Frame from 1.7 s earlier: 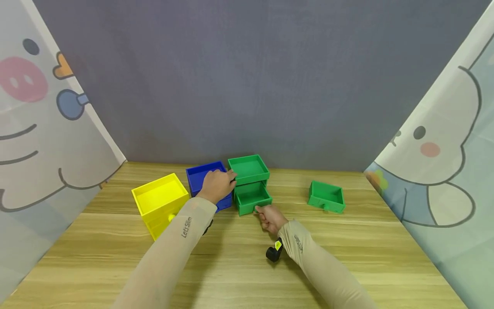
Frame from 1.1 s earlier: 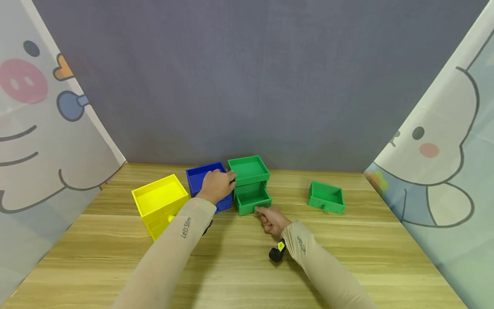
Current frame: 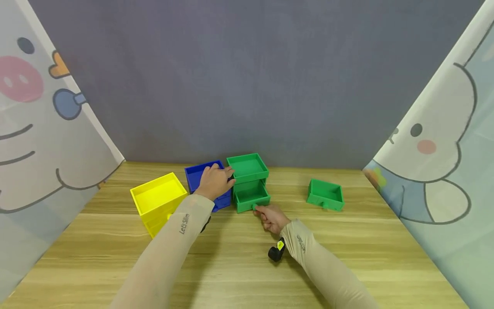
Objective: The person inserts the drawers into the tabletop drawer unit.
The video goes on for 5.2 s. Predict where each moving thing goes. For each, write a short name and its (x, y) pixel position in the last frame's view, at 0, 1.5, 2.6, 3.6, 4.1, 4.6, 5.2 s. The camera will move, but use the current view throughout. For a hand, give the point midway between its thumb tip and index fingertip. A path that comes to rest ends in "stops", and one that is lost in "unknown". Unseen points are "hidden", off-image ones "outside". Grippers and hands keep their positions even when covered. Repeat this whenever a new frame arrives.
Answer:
right hand: (253, 214) (250, 207) (250, 204) (251, 205) (285, 209) (322, 214) (327, 209)

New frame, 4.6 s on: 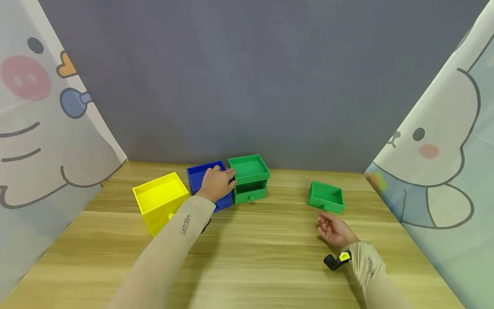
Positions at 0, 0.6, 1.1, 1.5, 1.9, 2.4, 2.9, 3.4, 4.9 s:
green plastic drawer: (326, 198) (326, 198) (326, 198) (322, 200) (315, 202) (287, 201) (269, 200) (263, 199) (259, 199)
right hand: (322, 216) (327, 211) (327, 211) (324, 213) (320, 214) (294, 217) (276, 217) (268, 217) (263, 216)

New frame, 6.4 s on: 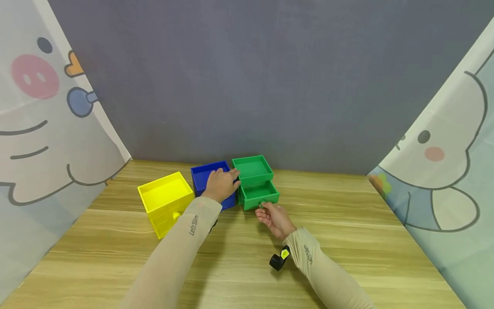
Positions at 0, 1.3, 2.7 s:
right hand: (259, 208) (257, 201) (254, 193)

